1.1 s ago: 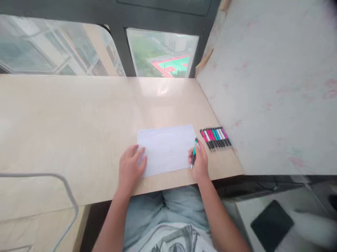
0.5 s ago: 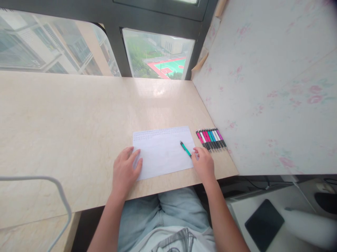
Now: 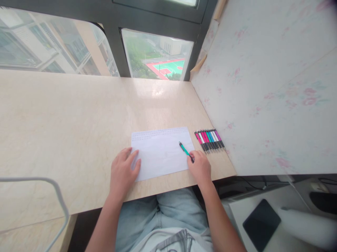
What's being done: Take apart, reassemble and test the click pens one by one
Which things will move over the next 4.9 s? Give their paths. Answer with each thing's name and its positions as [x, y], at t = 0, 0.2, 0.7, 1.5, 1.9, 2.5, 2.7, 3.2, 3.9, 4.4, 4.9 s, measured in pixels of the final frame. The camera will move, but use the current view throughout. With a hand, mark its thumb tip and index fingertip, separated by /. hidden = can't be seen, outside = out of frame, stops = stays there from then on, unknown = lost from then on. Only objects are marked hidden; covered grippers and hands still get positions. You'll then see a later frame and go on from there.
green click pen: [185, 150] [194, 144] [197, 141] stops
left hand: [139, 159]/[138, 152] [138, 160]/[138, 152] [139, 160]/[138, 152] [137, 161]/[138, 153] [156, 171]/[157, 158] [156, 170]/[157, 159] [154, 170]/[156, 159] [154, 170]/[156, 159] [154, 169]/[156, 159] [154, 169]/[157, 163] [154, 168]/[158, 163]
right hand: [190, 156]/[189, 156] [197, 150]/[197, 149] [200, 145]/[199, 144] [176, 160]/[175, 152] [176, 160]/[175, 152] [177, 159]/[174, 152] [177, 159]/[174, 152] [177, 159]/[174, 152] [178, 159]/[175, 152] [182, 157]/[178, 151] [183, 156]/[179, 153]

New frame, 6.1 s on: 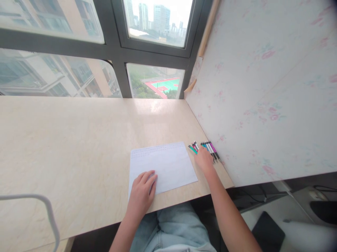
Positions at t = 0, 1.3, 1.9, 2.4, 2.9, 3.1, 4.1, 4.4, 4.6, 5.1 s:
green click pen: [194, 150] hidden hidden hidden hidden hidden [110, 171] stops
bunch of colored click pens: [205, 150] [207, 145] [145, 169] [104, 167] stops
left hand: [154, 182]/[159, 177] [154, 183]/[158, 177] [137, 175]/[138, 167] [104, 176]/[97, 168] [109, 170]/[107, 160] [103, 171]/[101, 163] [142, 183]/[145, 174] [159, 186]/[155, 170] [159, 185]/[156, 168] [143, 187]/[148, 186]
right hand: [200, 152]/[200, 151] [208, 152]/[209, 149] [141, 172]/[144, 173] [120, 168]/[121, 163] [115, 167]/[114, 158] [120, 168]/[120, 157] [180, 167]/[175, 164] [176, 176]/[179, 164] [175, 176]/[178, 163] [175, 176]/[179, 187]

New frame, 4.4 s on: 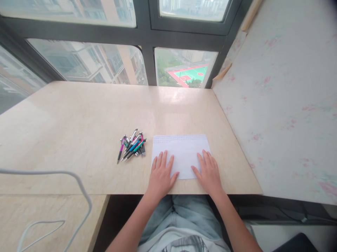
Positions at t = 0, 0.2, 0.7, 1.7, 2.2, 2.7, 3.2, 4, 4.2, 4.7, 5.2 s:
green click pen: [136, 149] [136, 149] [136, 149] [136, 148] [139, 148] [155, 155] [170, 156] [165, 152] [166, 153] [169, 155] [168, 155]
silver pen tip cone: hidden hidden hidden hidden hidden [167, 164] [186, 156] [180, 154] [181, 153] [185, 154] [185, 153]
black rubber pen grip: hidden hidden hidden hidden hidden [164, 161] [182, 155] [176, 154] [177, 153] [180, 154] [180, 153]
left hand: [176, 172]/[174, 157] [176, 171]/[175, 156] [162, 170]/[166, 170] [131, 158]/[132, 152] [131, 157]/[134, 151] [162, 160]/[159, 156] [180, 158]/[176, 154] [173, 152]/[174, 152] [174, 153]/[174, 152] [178, 157]/[175, 153] [178, 157]/[175, 153]
right hand: [194, 167]/[197, 155] [193, 167]/[197, 154] [193, 166]/[196, 178] [200, 167]/[200, 177] [201, 167]/[200, 177] [197, 165]/[199, 175] [187, 152]/[186, 162] [181, 154]/[180, 160] [181, 154]/[180, 156] [185, 154]/[185, 155] [186, 154]/[186, 154]

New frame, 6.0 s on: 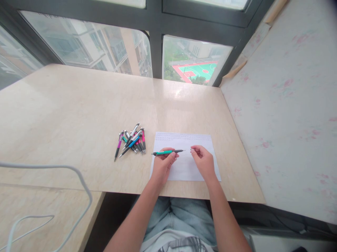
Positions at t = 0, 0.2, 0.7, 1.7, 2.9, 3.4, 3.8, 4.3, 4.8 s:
green click pen: [167, 153] [168, 154] [163, 161] [162, 162] [164, 162] [167, 163] stops
silver pen tip cone: [191, 149] [184, 147] [175, 144] stops
black rubber pen grip: [179, 151] [180, 153] [175, 160] [186, 160] [178, 145] stops
black pen front barrel: hidden hidden hidden [174, 160] [177, 161] [180, 163] stops
left hand: [176, 154]/[174, 150] [177, 155]/[174, 152] [173, 163]/[171, 158] [168, 160]/[168, 159] [169, 162]/[169, 160] [172, 162]/[172, 161] [172, 163]/[172, 162] [172, 165]/[172, 163] [173, 166]/[174, 164]
right hand: [192, 150]/[190, 149] [185, 148]/[182, 148] [178, 147]/[173, 143] [191, 160]/[190, 160] [188, 155]/[186, 152] [191, 154]/[187, 154] [183, 160]/[180, 164] [181, 163]/[180, 162] [182, 159]/[184, 173]

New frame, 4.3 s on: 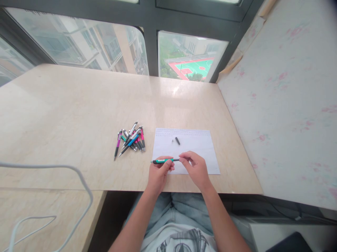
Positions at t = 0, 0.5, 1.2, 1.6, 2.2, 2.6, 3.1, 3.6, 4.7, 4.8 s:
right hand: [181, 159]/[179, 158] [182, 155]/[184, 169] [179, 163]/[177, 167] [180, 161]/[178, 162] [181, 157]/[181, 159] [184, 156]/[181, 157] [183, 158]/[181, 160] [183, 158]/[181, 162] [184, 161]/[183, 156] [184, 161]/[184, 154]

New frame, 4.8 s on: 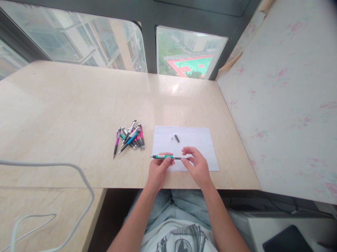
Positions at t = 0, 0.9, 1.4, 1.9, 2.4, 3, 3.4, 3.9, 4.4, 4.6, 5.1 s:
green click pen: [165, 157] [161, 156] [157, 156] [156, 156] [161, 156] stops
black pen front barrel: [181, 158] [190, 156] [182, 156] [189, 156] [187, 140] [181, 142] stops
thin pen ink refill: hidden [179, 155] [171, 156] [171, 156] [178, 157] [177, 156] [178, 156] [177, 156] [178, 157] [179, 157] [197, 146]
small pen spring: hidden hidden hidden hidden hidden hidden [184, 157] [189, 143] [185, 145] stops
left hand: [171, 157]/[171, 155] [166, 156]/[168, 154] [162, 156]/[164, 154] [159, 155]/[162, 153] [168, 157]/[169, 154] stops
right hand: [183, 158]/[183, 151] [193, 157]/[189, 157] [186, 158]/[182, 156] [193, 158]/[190, 157] [188, 141]/[187, 142] [183, 156]/[182, 155] [184, 157]/[183, 158] [189, 143]/[188, 145] [190, 148]/[185, 149] [181, 158]/[180, 160] [202, 149]/[200, 149]

